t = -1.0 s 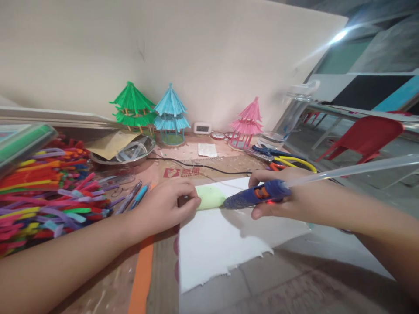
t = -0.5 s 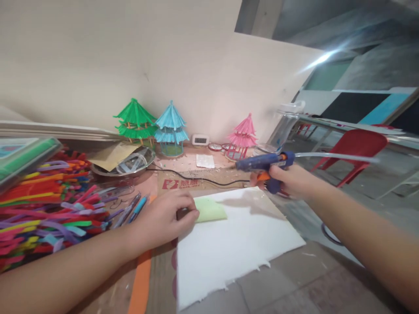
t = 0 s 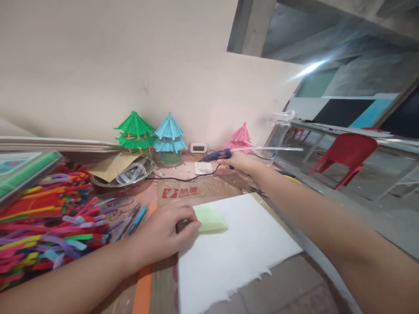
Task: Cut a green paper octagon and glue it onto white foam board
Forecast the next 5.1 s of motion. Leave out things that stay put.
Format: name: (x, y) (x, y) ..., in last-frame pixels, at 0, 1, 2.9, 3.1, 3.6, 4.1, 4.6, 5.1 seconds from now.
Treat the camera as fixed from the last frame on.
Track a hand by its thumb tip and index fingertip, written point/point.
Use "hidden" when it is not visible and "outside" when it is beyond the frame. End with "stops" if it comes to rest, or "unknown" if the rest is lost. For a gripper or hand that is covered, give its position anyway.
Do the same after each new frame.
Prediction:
blue hot glue gun: (219, 155) (217, 168) hidden hidden (220, 158) stops
green paper octagon: (208, 219) (209, 228) stops
left hand: (195, 219)/(192, 233) (196, 233)/(203, 239) (187, 233)/(197, 231) (189, 233)/(197, 231) (190, 215)/(189, 223) (192, 209)/(192, 210) (192, 226)/(199, 222) (191, 227)/(199, 226)
right hand: (215, 160)/(217, 159) (230, 183)/(224, 173) unknown

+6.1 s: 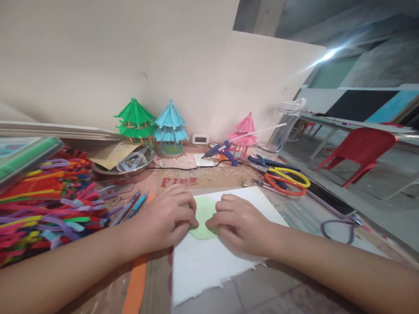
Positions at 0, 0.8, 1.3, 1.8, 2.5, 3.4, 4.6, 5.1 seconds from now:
left hand: (187, 218)/(196, 232) (192, 203)/(195, 207) (188, 203)/(196, 199) (189, 203)/(196, 201) (190, 203)/(197, 202) (187, 213)/(194, 228) (186, 217)/(196, 227) (188, 217)/(194, 231)
right hand: (220, 221)/(210, 233) (217, 225)/(211, 231) (215, 223)/(208, 230) (216, 222)/(210, 229) (222, 219)/(214, 232) (214, 235)/(205, 236) (214, 226)/(207, 232) (212, 225)/(207, 232)

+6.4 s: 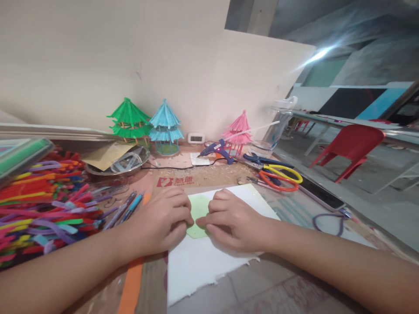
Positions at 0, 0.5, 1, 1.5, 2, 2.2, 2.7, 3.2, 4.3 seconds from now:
left hand: (183, 217)/(191, 228) (183, 215)/(188, 229) (183, 217)/(189, 229) (194, 223)/(198, 230) stops
right hand: (207, 223)/(198, 228) (211, 220)/(207, 229) (215, 221)/(213, 231) (215, 220)/(213, 229) (217, 218)/(209, 225) (218, 217)/(214, 227) (220, 216)/(217, 226) (220, 217)/(215, 226) (214, 219)/(206, 224)

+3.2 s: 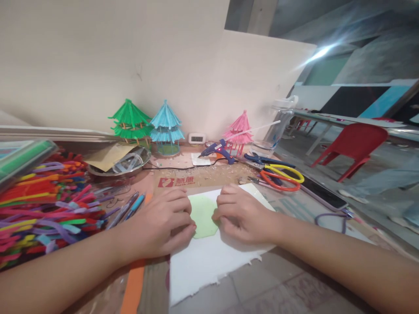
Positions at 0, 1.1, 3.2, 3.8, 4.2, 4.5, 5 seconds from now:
left hand: (194, 222)/(188, 232) (195, 223)/(191, 233) (188, 218)/(193, 234) (194, 225)/(204, 226) (194, 225)/(195, 232) (186, 208)/(192, 212) (181, 204)/(189, 204)
right hand: (221, 217)/(216, 226) (215, 219)/(207, 224) (211, 217)/(209, 220) (219, 215)/(215, 226) (215, 222)/(204, 230) (224, 192)/(223, 205) (222, 255)/(197, 260)

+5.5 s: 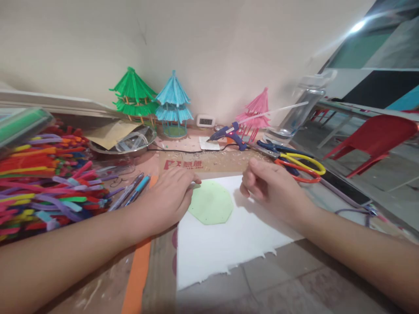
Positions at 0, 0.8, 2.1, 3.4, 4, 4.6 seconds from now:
left hand: (188, 189)/(196, 188) (196, 207)/(211, 214) (199, 211)/(199, 220) (192, 190)/(200, 185) (190, 190)/(200, 187) (203, 214)/(209, 178)
right hand: (249, 158)/(253, 185) (228, 183)/(223, 202) (224, 205)/(236, 222) (226, 236)/(234, 234) (242, 189)/(238, 202) (227, 176)/(220, 170)

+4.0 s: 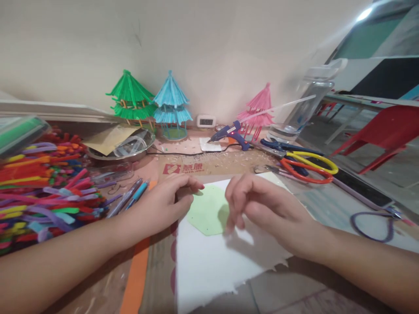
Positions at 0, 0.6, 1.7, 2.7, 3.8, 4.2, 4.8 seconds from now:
green paper octagon: (209, 209) (216, 205) (221, 218) (205, 191) (198, 189) (206, 210) (190, 198)
white foam board: (237, 234) (240, 225) (243, 239) (231, 213) (225, 221) (235, 244) (216, 221)
left hand: (190, 196)/(200, 193) (204, 222)/(210, 183) (203, 226)/(218, 211) (198, 204)/(204, 199) (191, 197)/(187, 203) (195, 223)/(194, 231) (180, 204)/(183, 214)
right hand: (243, 199)/(240, 211) (229, 180)/(221, 173) (223, 215)/(227, 206) (244, 194)/(243, 177) (244, 202)/(243, 188) (245, 151)/(242, 145) (225, 136)/(227, 132)

